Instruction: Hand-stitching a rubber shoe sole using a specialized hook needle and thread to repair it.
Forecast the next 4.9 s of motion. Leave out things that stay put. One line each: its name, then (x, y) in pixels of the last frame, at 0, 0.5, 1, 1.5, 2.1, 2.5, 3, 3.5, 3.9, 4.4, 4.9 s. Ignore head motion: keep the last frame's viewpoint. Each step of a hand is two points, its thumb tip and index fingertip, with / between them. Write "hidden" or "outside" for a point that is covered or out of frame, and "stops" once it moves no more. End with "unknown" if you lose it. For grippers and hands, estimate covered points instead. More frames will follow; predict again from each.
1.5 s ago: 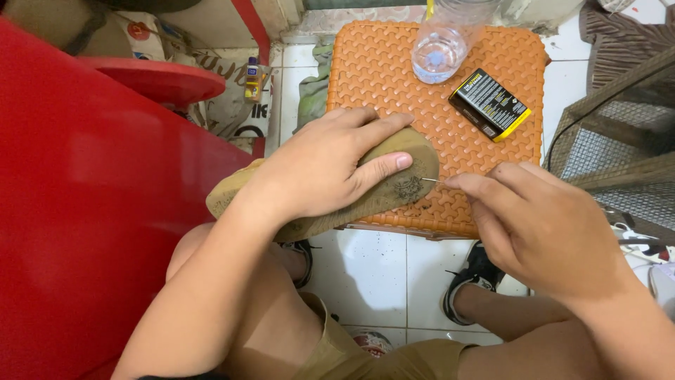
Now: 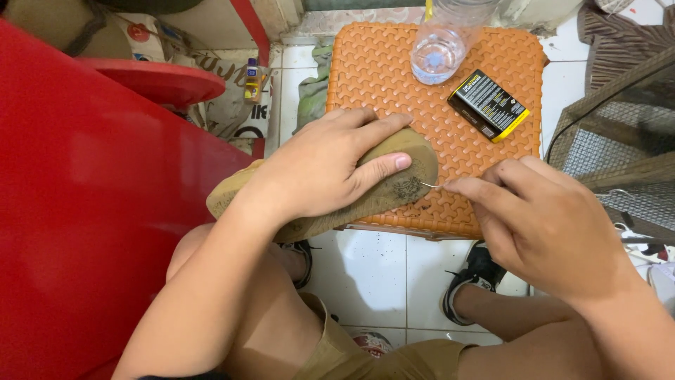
right hand: (490, 198)/(451, 186) (494, 199)/(452, 187) (491, 197)/(450, 187) (490, 197)/(451, 185) (491, 196)/(450, 186) (496, 196)/(454, 186) (476, 196)/(446, 189) (487, 201)/(444, 190) (480, 199)/(445, 182) stops

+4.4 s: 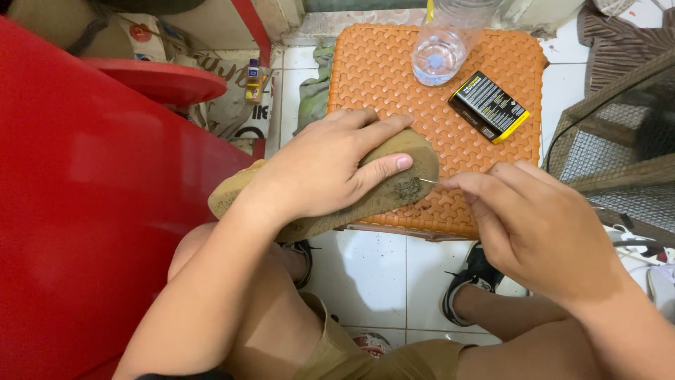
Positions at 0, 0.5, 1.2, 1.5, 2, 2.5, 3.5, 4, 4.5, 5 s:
thin metal hook tool: (437, 183) (439, 185) (436, 181) (436, 184) (437, 181) (446, 172) (449, 170) (474, 178) (479, 184) (480, 184)
left hand: (407, 160)/(411, 122) (407, 160)/(409, 121) (406, 160)/(409, 121) (407, 161)/(412, 120) (407, 159)/(409, 120) (407, 161)/(410, 119) (407, 160)/(409, 121) (418, 173)/(426, 151) (422, 168)/(422, 162) (423, 163)/(423, 159)
right hand: (476, 199)/(447, 183) (480, 201)/(447, 184) (476, 200)/(444, 183) (474, 200)/(446, 185) (476, 198)/(448, 182) (483, 184)/(460, 174) (473, 185)/(457, 172) (471, 182)/(463, 168) (468, 184)/(458, 172) (470, 185)/(459, 174)

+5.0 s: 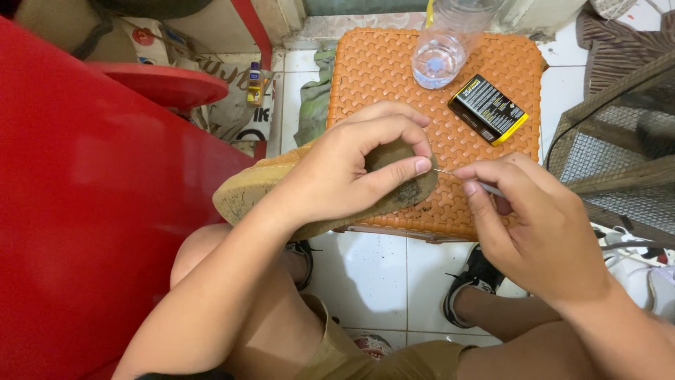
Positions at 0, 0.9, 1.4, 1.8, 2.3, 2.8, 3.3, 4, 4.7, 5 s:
tan rubber-soled shoe: (361, 213) (349, 189) (349, 189) (349, 189) (349, 189) (353, 200) (361, 192) stops
thin metal hook tool: (481, 185) (452, 173) (450, 171) (449, 170) (450, 172) (451, 171) (456, 163) (451, 166) (444, 172) (444, 173)
left hand: (424, 163)/(425, 160) (325, 73)/(295, 8) (366, 81)/(345, 112) (365, 94)/(370, 97) (377, 100)/(381, 95) (399, 174)/(404, 122) (403, 147)/(403, 107) (402, 148)/(403, 106) (399, 143)/(404, 107) (399, 143)/(401, 106)
right hand: (471, 186)/(460, 175) (470, 188)/(456, 174) (470, 185)/(457, 171) (469, 185)/(456, 171) (469, 187)/(457, 172) (470, 186)/(457, 169) (485, 180)/(470, 169) (484, 185)/(464, 170) (460, 189)/(446, 177) (462, 189)/(447, 180)

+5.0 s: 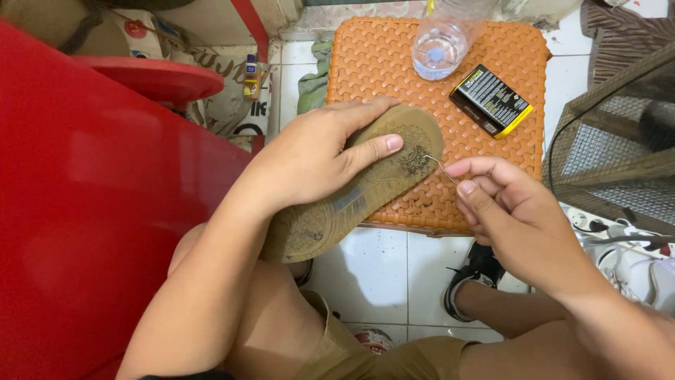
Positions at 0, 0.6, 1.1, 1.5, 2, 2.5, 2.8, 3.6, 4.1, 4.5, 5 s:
left hand: (398, 141)/(400, 102) (400, 148)/(423, 138) (412, 159)/(409, 159) (390, 114)/(385, 131) (309, 29)/(317, 69) (343, 103)/(292, 103) (341, 100)/(288, 101) (341, 76)/(291, 97) (333, 114)/(316, 87) (330, 121)/(330, 74) (329, 123)/(328, 73)
right hand: (464, 188)/(447, 178) (467, 184)/(451, 169) (457, 188)/(442, 172) (467, 181)/(452, 162) stops

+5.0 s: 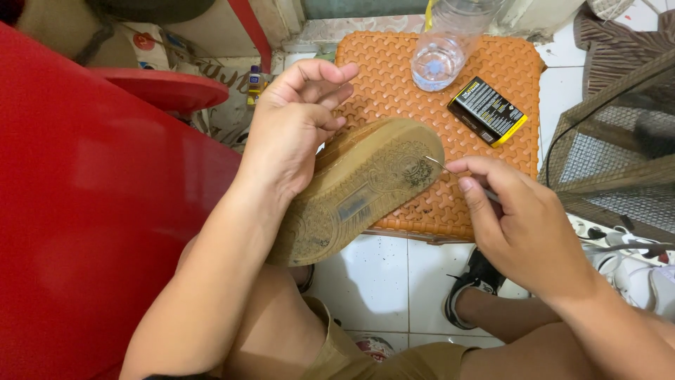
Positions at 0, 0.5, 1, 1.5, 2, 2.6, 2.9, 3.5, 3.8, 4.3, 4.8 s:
thin metal hook tool: (447, 170) (446, 169) (447, 169) (446, 169) (469, 183) (472, 183) (472, 183) (457, 167) (450, 169) stops
left hand: (332, 132)/(333, 84) (335, 130)/(332, 82) (334, 131)/(331, 83) (327, 80)/(330, 74) (331, 76)/(336, 72) (344, 88)/(340, 75) (345, 87)/(340, 74) (398, 150)/(401, 126) stops
right hand: (468, 185)/(453, 167) (467, 184)/(452, 167) (467, 182)/(451, 165) (468, 183)/(451, 167) (460, 186)/(452, 168) (456, 189)/(452, 169) (456, 188)/(453, 167) (481, 180)/(468, 170) (475, 184)/(457, 172) stops

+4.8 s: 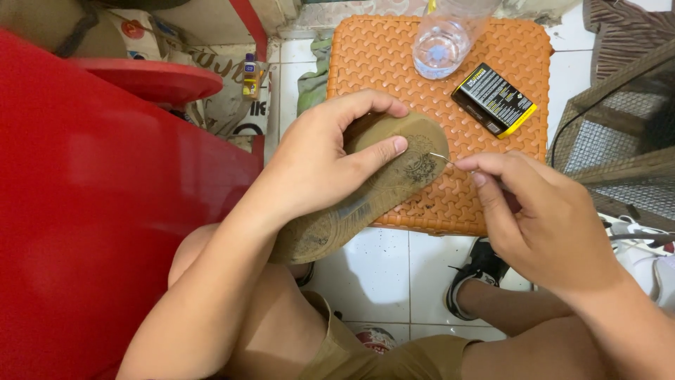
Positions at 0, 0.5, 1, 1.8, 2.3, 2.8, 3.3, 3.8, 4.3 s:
right hand: (481, 179)/(461, 167) (484, 178)/(462, 167) (488, 178)/(464, 166) (482, 181)/(458, 165) (487, 182)/(459, 165) (495, 177)/(468, 170) (493, 183)/(467, 170) (492, 177)/(461, 165) (492, 184)/(464, 168)

